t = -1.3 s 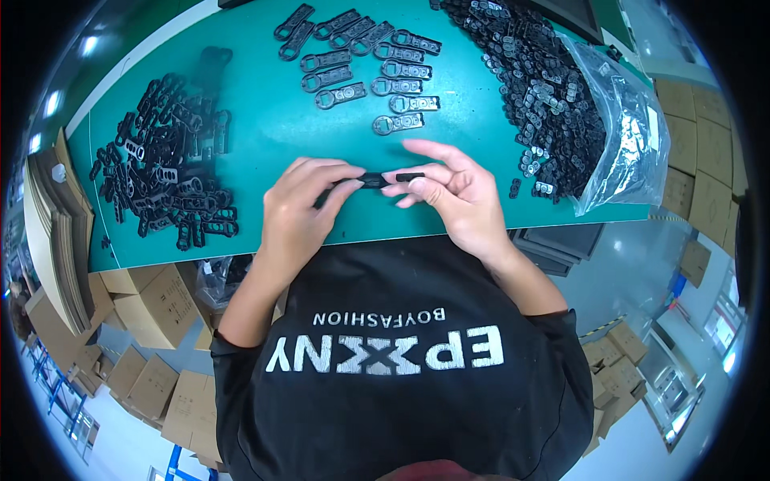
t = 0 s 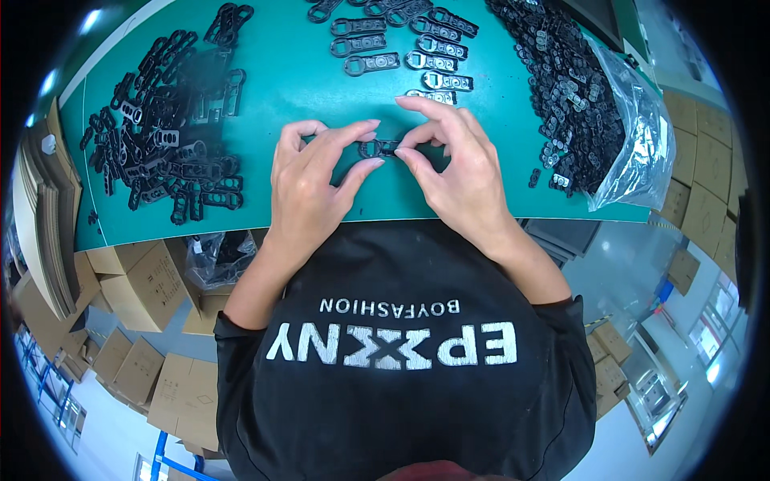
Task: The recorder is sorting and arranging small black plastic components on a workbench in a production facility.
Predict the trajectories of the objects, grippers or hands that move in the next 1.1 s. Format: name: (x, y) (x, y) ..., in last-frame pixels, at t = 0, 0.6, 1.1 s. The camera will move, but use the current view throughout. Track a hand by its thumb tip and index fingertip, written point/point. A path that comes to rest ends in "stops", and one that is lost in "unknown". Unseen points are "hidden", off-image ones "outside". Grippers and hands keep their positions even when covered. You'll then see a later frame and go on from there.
right hand: (403, 152)/(398, 103) (404, 164)/(392, 123) (411, 173)/(389, 130)

